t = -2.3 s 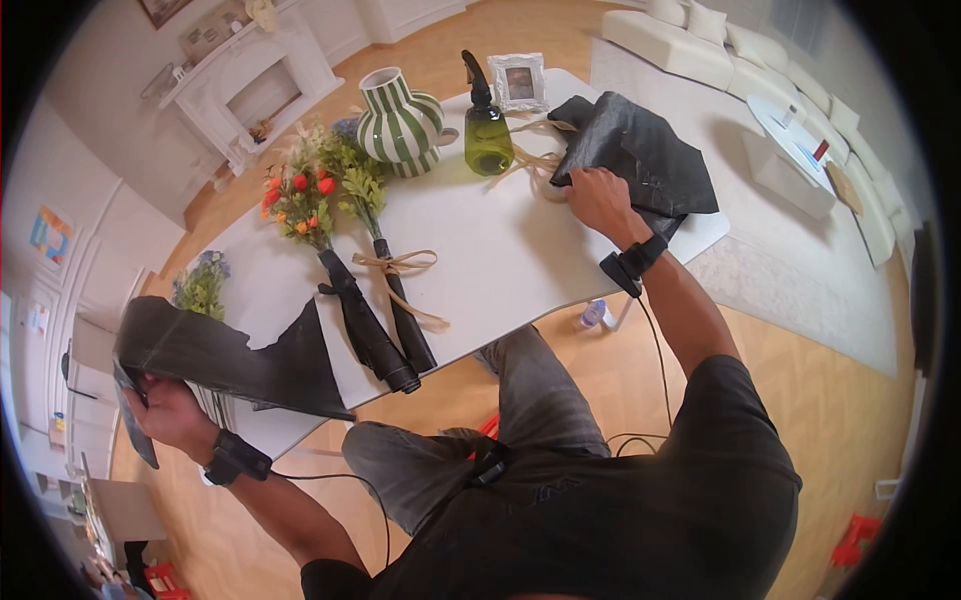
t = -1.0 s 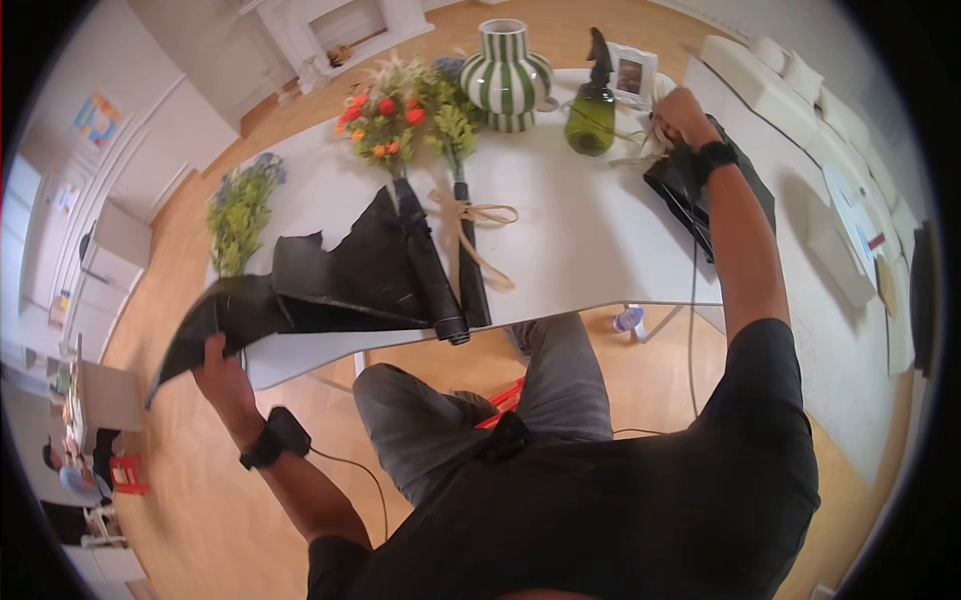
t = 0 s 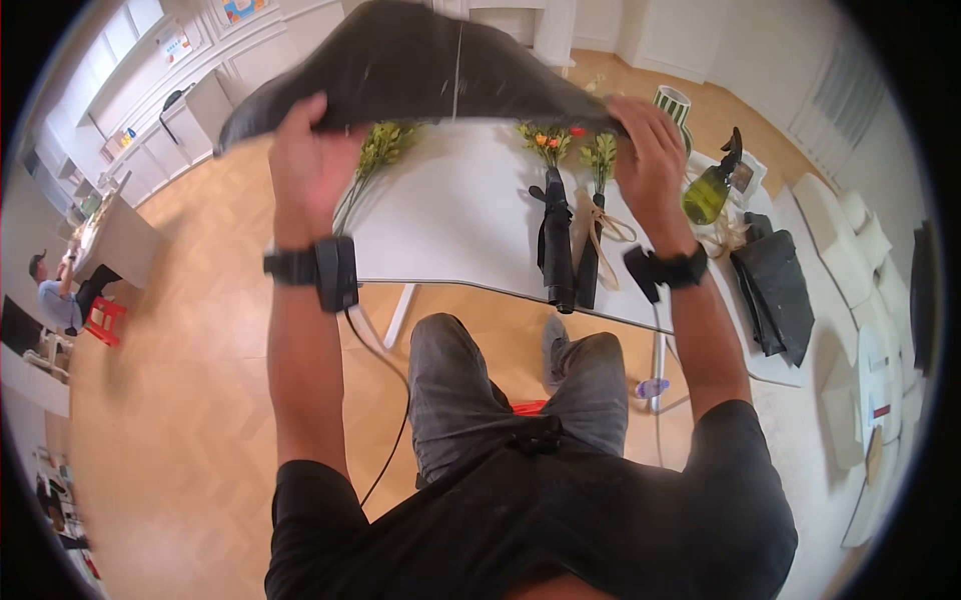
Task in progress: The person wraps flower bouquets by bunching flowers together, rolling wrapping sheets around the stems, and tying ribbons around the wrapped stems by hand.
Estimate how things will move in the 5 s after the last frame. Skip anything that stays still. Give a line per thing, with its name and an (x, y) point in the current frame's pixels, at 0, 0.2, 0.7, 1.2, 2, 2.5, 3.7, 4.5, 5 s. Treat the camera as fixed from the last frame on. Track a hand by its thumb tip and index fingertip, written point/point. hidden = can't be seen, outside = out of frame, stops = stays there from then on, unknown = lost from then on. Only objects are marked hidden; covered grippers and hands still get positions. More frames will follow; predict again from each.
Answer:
black wrapping sheet with a pale crease: (443, 67) (485, 170) (493, 233) (502, 233) (535, 210) (580, 208) (586, 224) stops
crinkled black wrapping sheet: (773, 292) (773, 292) (773, 292) (773, 292) (773, 292) (773, 292) (776, 246) (753, 266) (753, 266)
left hand: (325, 97)/(337, 79) (360, 221)/(367, 206) (356, 246)/(358, 235) (359, 253)/(356, 237) (366, 207)/(357, 207) (515, 221)/(525, 198) (546, 239)/(550, 224) (550, 242)/(557, 218) (525, 211)/(531, 185)
right hand: (620, 141)/(612, 117) (640, 240)/(626, 222) (630, 312)/(636, 294) (657, 265)/(669, 250) (642, 249)/(642, 263) (677, 260)/(679, 252) (755, 222)/(752, 216) (769, 326)/(769, 294) (823, 268)/(824, 259)

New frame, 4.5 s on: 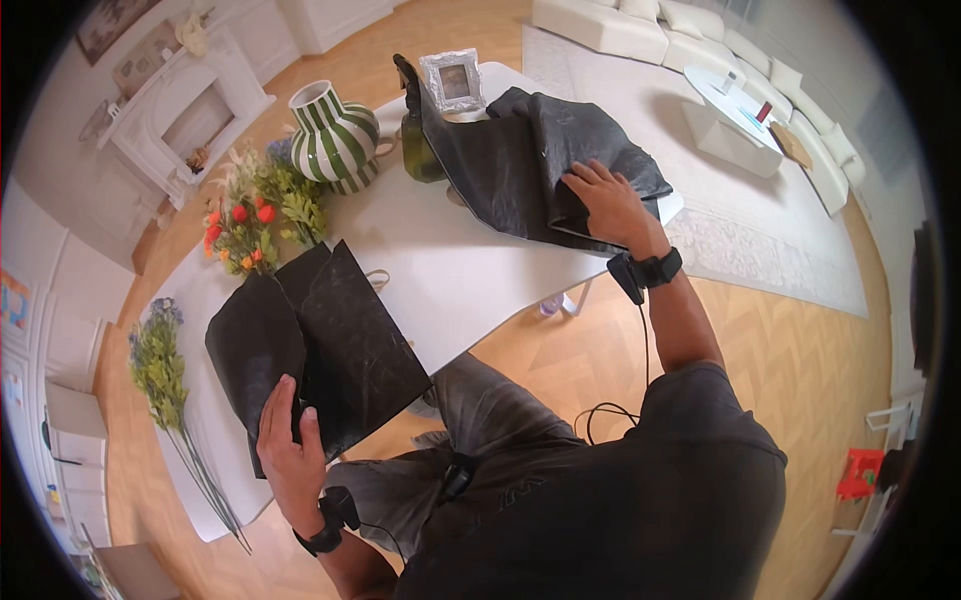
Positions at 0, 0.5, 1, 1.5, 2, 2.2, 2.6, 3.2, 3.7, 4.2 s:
black wrapping sheet with a pale crease: (312, 352) (308, 357) (290, 386) (290, 386) (275, 408) (273, 396) (307, 379) (332, 374) (365, 406) (302, 373)
wide black wrapping sheet: (589, 153) (573, 152) outside (164, 531) (162, 491) (130, 457) (185, 430) (194, 438) stops
left hand: (304, 412)/(290, 383) (262, 413)/(245, 384) (273, 430)/(245, 394) (225, 504)/(186, 455) (161, 531)/(145, 512) (141, 518)/(127, 500) (211, 473)/(219, 453) (315, 480)/(325, 467) (344, 508)/(334, 480) (332, 469)/(336, 431)
right hand: (596, 207)/(569, 177) (609, 106)/(603, 95) unknown

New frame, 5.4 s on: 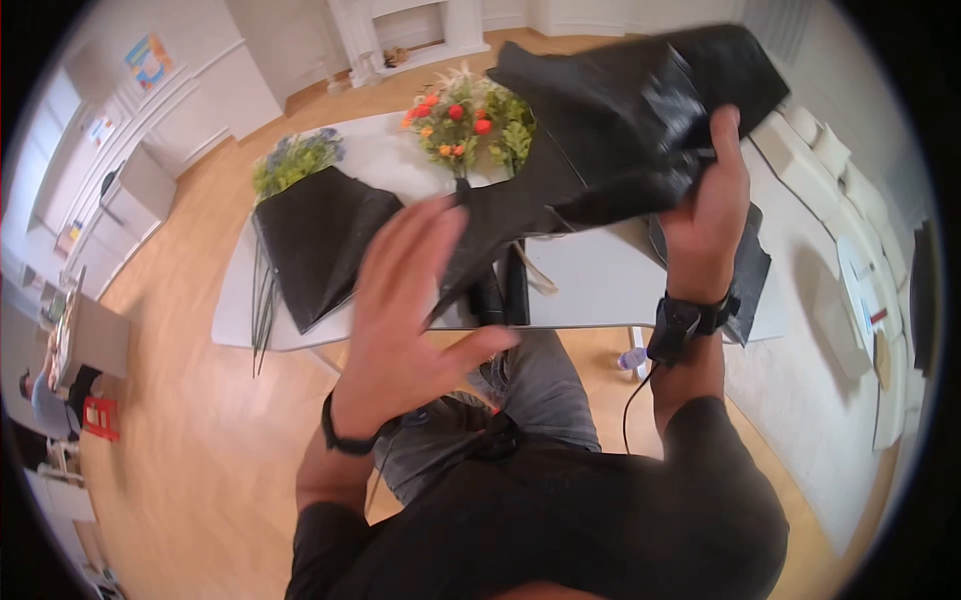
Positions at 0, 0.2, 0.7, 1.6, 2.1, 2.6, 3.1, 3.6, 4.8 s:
black wrapping sheet with a pale crease: (616, 135) (497, 76) (426, 217) (485, 259) (719, 268) (842, 291) (830, 292) (829, 290) (819, 275)
crinkled black wrapping sheet: (748, 277) (748, 277) (748, 277) (748, 277) (730, 248) (719, 232) (755, 239) (720, 231) (731, 274)
left hand: (473, 293)/(431, 213) (486, 211)/(454, 148) (353, 258)/(352, 234) (371, 285)/(349, 235) (573, 208)/(559, 182) (660, 180)/(658, 183) (722, 201)/(738, 183) (647, 185)/(647, 169) (694, 255)/(698, 237)
right hand: (728, 112)/(688, 84) outside (546, 149)/(515, 157) (603, 233)/(605, 193) (839, 259)/(837, 258) (892, 323)/(892, 320) (874, 303)/(873, 304) (865, 303)/(864, 307) (855, 299)/(852, 302)

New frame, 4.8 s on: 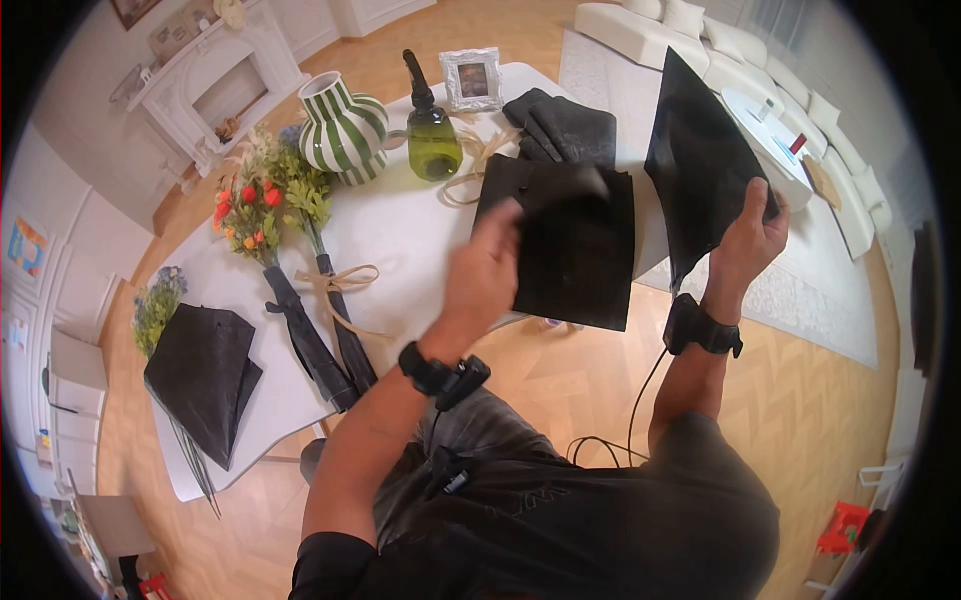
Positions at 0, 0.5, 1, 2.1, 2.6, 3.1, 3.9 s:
black wrapping sheet with a pale crease: (703, 162) (702, 164) (696, 164) (707, 144) (656, 152) (644, 157) (571, 256)
crinkled black wrapping sheet: (559, 240) (543, 246) (412, 109) (493, 228) (487, 230) (464, 232) (485, 171)
left hand: (506, 236)/(506, 210) (463, 192)/(456, 209) (259, 15)/(257, 42) (584, 306)/(592, 271) (398, 315)/(412, 314) (363, 252)/(367, 246) (505, 246)/(500, 193)
right hand: (762, 178)/(761, 180) (764, 179)/(762, 181) (767, 183)/(765, 186) (769, 156)/(775, 163) (712, 148)/(719, 153) (676, 165)/(683, 165) (486, 346)/(489, 311)

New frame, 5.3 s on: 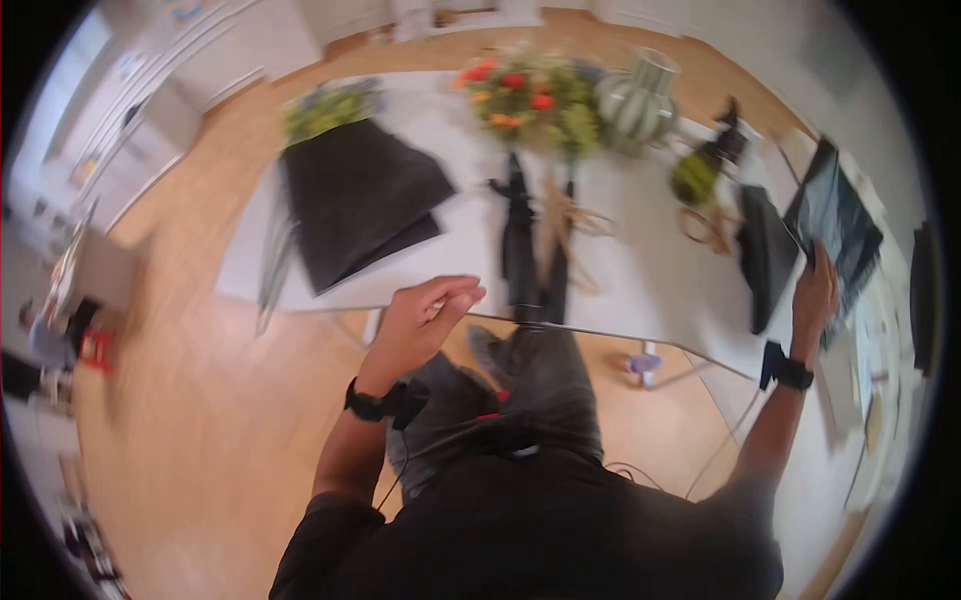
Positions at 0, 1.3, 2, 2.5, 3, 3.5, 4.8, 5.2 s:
wide black wrapping sheet: (360, 198) (212, 93) (455, 191) (476, 239) (468, 243) (451, 244) (439, 229) (439, 229)
crinkled black wrapping sheet: (833, 225) (759, 262) stops
bunch of blue flowers with green leaves: (320, 117) (320, 117) (320, 117) (320, 117) (320, 117) (320, 117) (312, 150) (311, 150)
left hand: (465, 298)/(470, 282) (131, 100)/(152, 73) (555, 268)/(560, 245) (519, 331)/(519, 282) (336, 310)/(346, 316) (298, 324)/(305, 327) (276, 283)/(262, 284) (269, 279)/(259, 286)
right hand: (815, 268)/(820, 243) (614, 240)/(614, 210) (666, 254)/(625, 238) (687, 255)/(651, 248) (644, 257)/(635, 250) (631, 250)/(617, 238) (669, 230)/(674, 207) (645, 245)/(641, 224)

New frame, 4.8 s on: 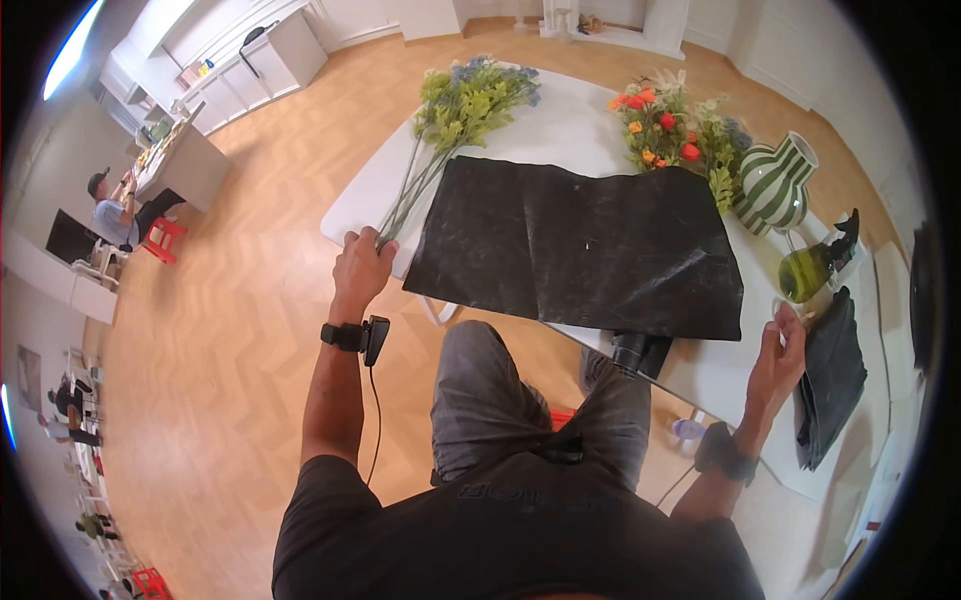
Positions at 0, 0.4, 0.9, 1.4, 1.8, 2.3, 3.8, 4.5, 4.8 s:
bunch of blue flowers with green leaves: (458, 123) (456, 122) (449, 101) (594, 28) (550, 30) (579, 37) (510, 124) (503, 144) (497, 149)
left hand: (391, 244)/(375, 239) (384, 236)/(369, 239) (398, 220)/(396, 214) (532, 217)/(540, 204) (546, 204)/(558, 194) (546, 224)/(557, 207) (394, 247)/(391, 259) (435, 298)/(451, 288) (440, 300)/(460, 291)
right hand: (776, 325)/(785, 305) (756, 335)/(758, 314) (619, 310)/(608, 286) (515, 85)/(515, 106) (500, 109)/(503, 121) (516, 135)/(509, 155) (487, 190)/(491, 204) (482, 239)/(489, 253) (471, 247)/(482, 264)

